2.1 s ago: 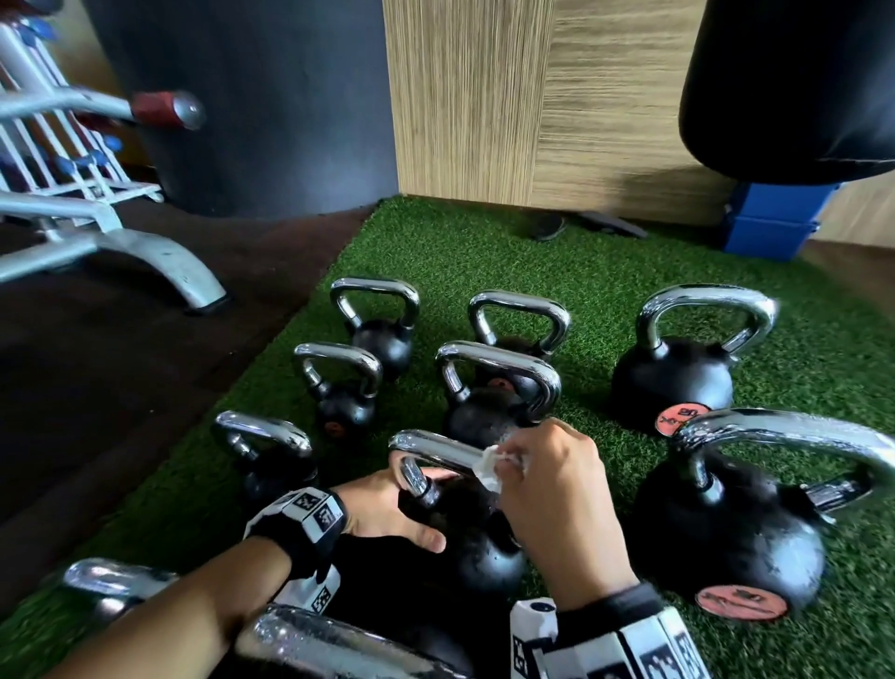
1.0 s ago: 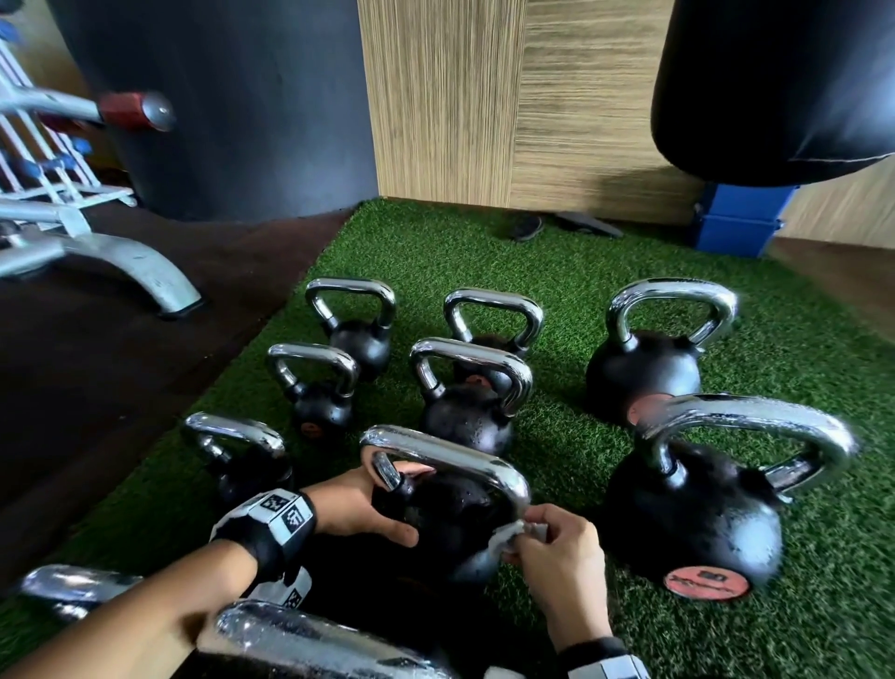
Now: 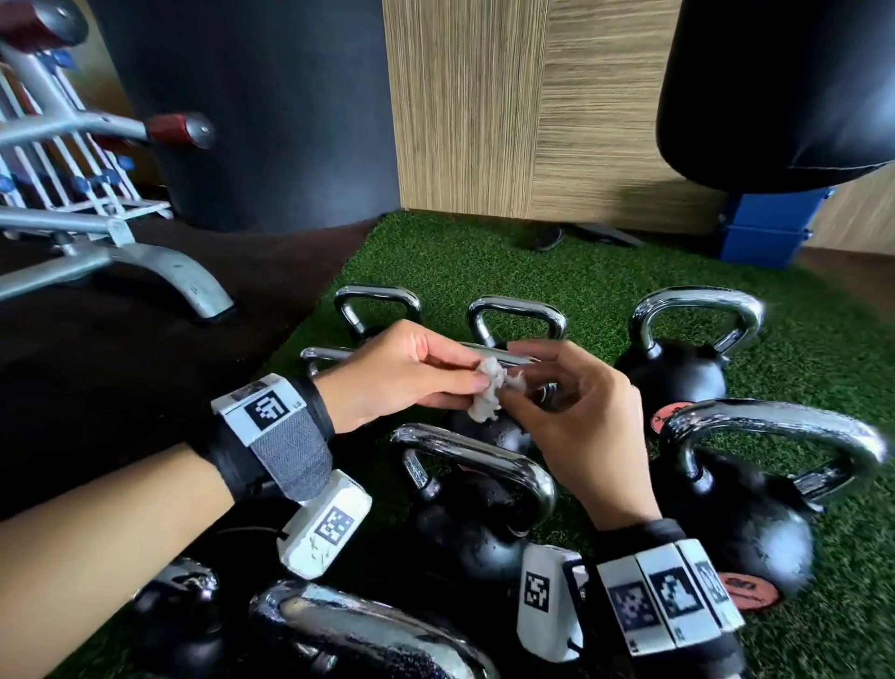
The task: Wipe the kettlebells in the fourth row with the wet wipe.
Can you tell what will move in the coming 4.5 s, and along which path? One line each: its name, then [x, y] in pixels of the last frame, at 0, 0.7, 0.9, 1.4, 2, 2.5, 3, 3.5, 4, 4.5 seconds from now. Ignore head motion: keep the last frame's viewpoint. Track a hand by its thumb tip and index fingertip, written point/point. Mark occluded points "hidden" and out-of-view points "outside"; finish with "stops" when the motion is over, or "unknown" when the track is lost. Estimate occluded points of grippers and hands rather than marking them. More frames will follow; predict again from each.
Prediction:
white wet wipe: [492, 386] [439, 428] [416, 427] [386, 447] [419, 465] [434, 449] [449, 433] [465, 416] [425, 480] [405, 542]
left hand: [481, 382]/[495, 367] [429, 434]/[443, 418] [412, 425]/[425, 409] [379, 450]/[389, 431] [423, 474]/[414, 477] [449, 427]/[445, 445] [474, 416]/[477, 407] [461, 417]/[473, 406] [425, 479]/[437, 473] [410, 545]/[418, 525]
right hand: [500, 390]/[515, 346] [495, 543]/[521, 532] [494, 544]/[520, 534] [491, 540]/[527, 535] [502, 562]/[526, 549] [475, 531]/[468, 511] [464, 510]/[503, 474] stops

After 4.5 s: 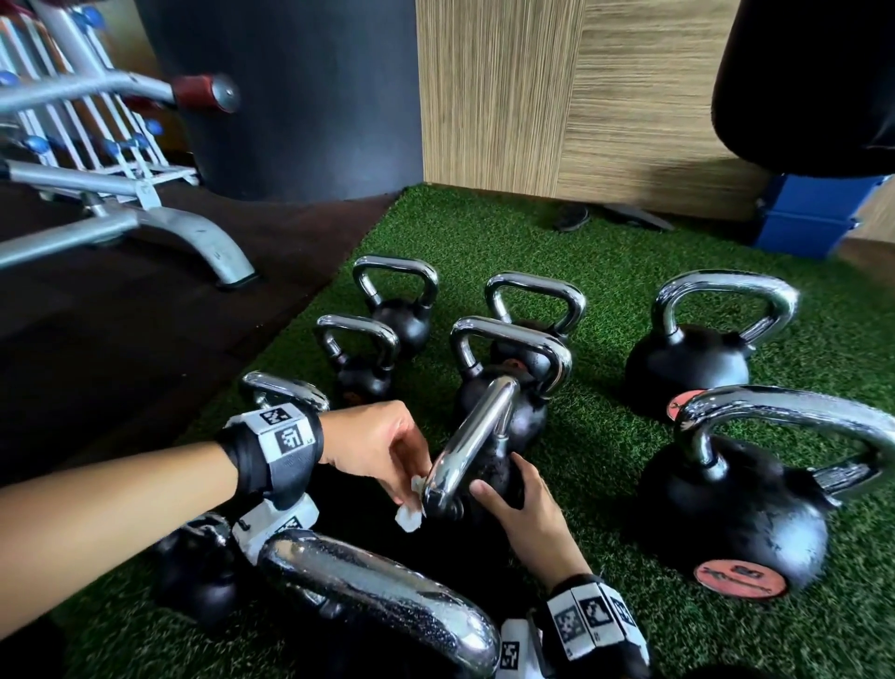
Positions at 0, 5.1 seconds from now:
white wet wipe: [411, 507] [492, 433]
right hand: [473, 483]/[513, 450] [465, 452]/[498, 440]

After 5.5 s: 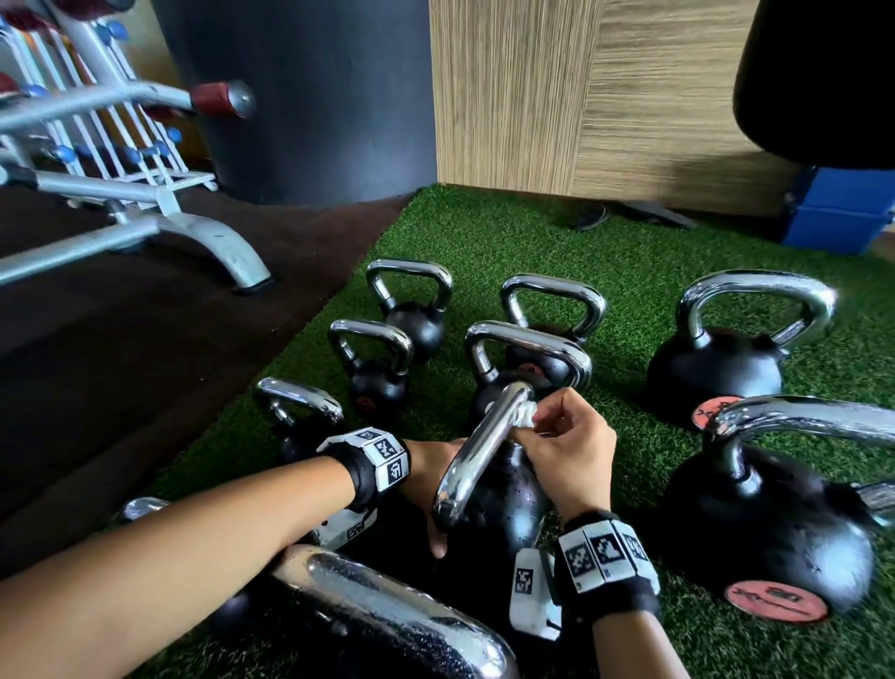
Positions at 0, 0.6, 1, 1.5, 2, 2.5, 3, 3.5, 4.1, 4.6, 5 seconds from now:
white wet wipe: [524, 414] [533, 438] [540, 456] [549, 480] [556, 488] [442, 577] [431, 614] [375, 615] [484, 675] outside outside
black kettlebell with chrome handle: [389, 644] [389, 644] [389, 644] [389, 644] [389, 644] outside [408, 672] outside outside outside outside
right hand: [515, 430]/[536, 425] [510, 426]/[526, 431] [520, 414]/[504, 365] [545, 475]/[554, 470] [537, 493]/[558, 467] [424, 587]/[439, 509] [435, 624]/[441, 559] [402, 576]/[391, 564] [484, 641]/[485, 619] outside outside

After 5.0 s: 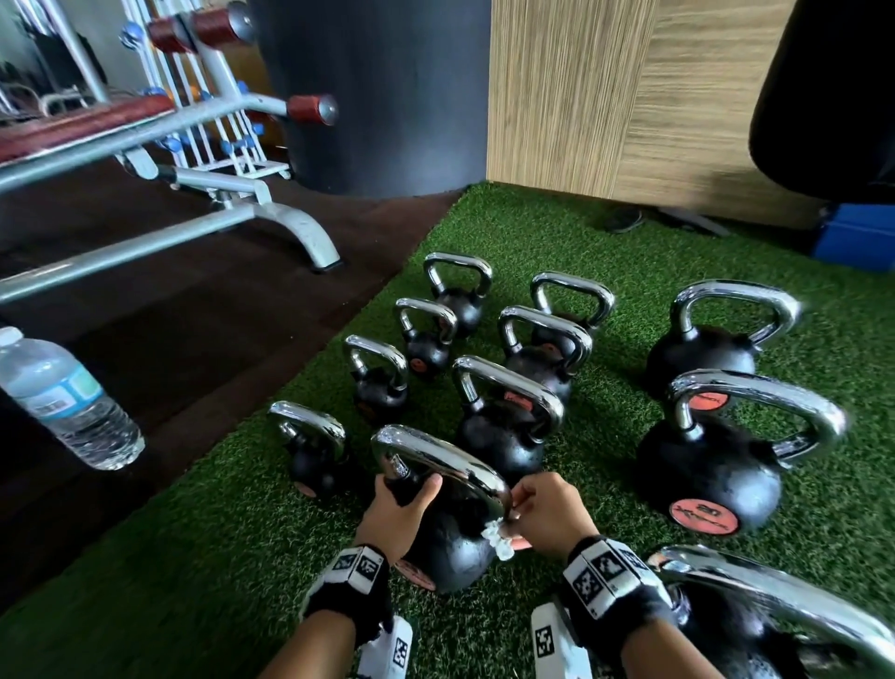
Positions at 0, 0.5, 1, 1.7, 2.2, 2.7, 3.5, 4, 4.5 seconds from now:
white wet wipe: [499, 538] [469, 431] [449, 428] [413, 425] [372, 445] [376, 465] [416, 423] [440, 397] [402, 452]
left hand: [439, 476]/[381, 474] [399, 403]/[405, 392] [442, 437]/[442, 418] [394, 429]/[410, 409] [361, 454]/[370, 439] [395, 471]/[388, 468] [434, 426]/[410, 439] [434, 408]/[439, 400] [399, 451]/[409, 452]
right hand: [505, 533]/[509, 518] [470, 438]/[481, 401] [464, 461]/[475, 420] [460, 539]/[481, 521] [458, 537]/[485, 528] [466, 547]/[490, 530] [431, 505]/[475, 463] [435, 511]/[476, 469] [434, 511]/[473, 470]

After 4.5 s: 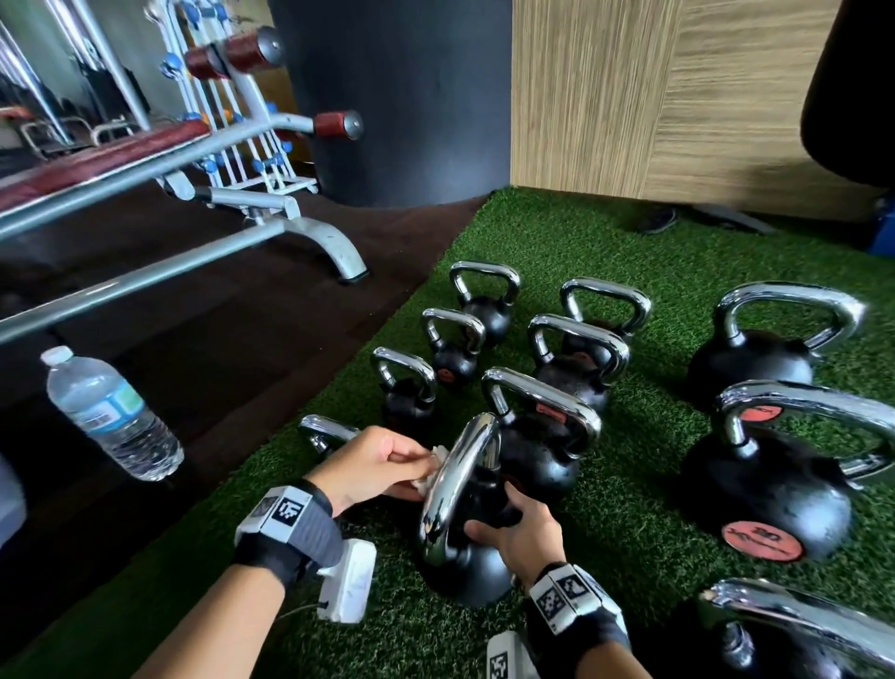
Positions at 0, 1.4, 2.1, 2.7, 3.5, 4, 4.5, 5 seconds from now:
white wet wipe: [432, 469] [427, 438] [496, 456] [497, 441] [449, 511] [451, 561] [451, 520] [452, 483]
left hand: [430, 468]/[440, 469] [421, 437]/[423, 422] [468, 601]/[459, 484] [471, 588]/[459, 488] [469, 592]/[458, 489] [463, 598]/[451, 495] [469, 594]/[471, 484] [467, 597]/[464, 491]
right hand: [466, 531]/[505, 487] [426, 464]/[437, 413] [496, 459]/[504, 446] [496, 438]/[503, 418] [443, 529]/[460, 508] [450, 571]/[461, 556] [458, 540]/[441, 531] [447, 517]/[442, 504]

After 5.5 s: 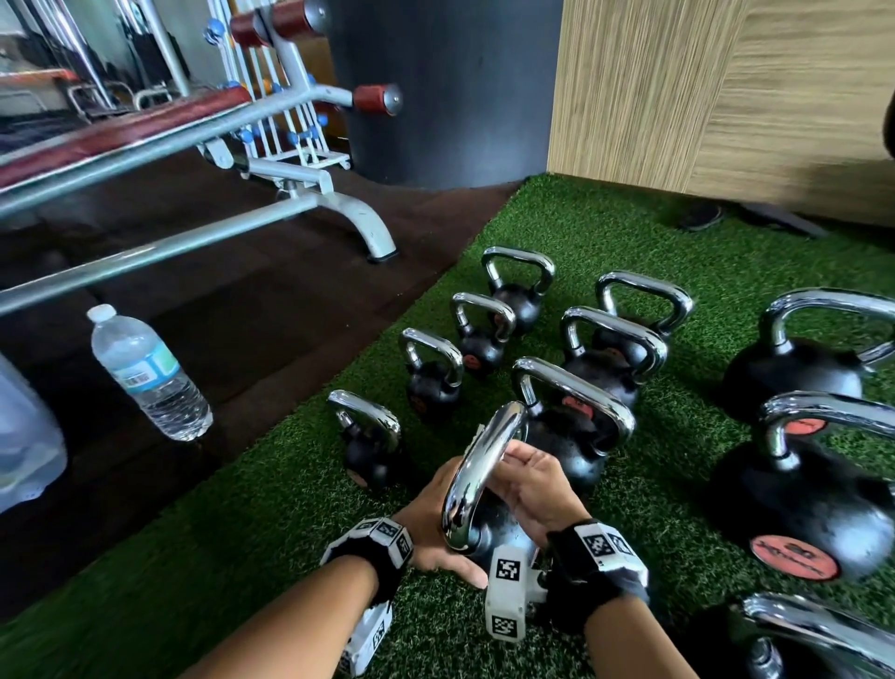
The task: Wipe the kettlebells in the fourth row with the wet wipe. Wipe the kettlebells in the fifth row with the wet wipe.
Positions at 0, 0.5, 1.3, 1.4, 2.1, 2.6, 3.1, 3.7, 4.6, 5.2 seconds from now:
white wet wipe: [481, 435] [521, 430] [520, 439] [525, 438] [558, 526] outside outside outside outside outside
left hand: [488, 574]/[479, 454] [480, 566]/[474, 461] [494, 534]/[498, 432] [485, 534]/[508, 438] [443, 453]/[504, 435] [695, 646]/[704, 560] [798, 652]/[755, 656] [799, 651]/[741, 643] outside/[755, 649] outside
right hand: [484, 459]/[480, 450] [512, 432]/[526, 429] [510, 445]/[505, 396] [514, 448]/[507, 400] [559, 518]/[548, 493] outside outside outside outside outside

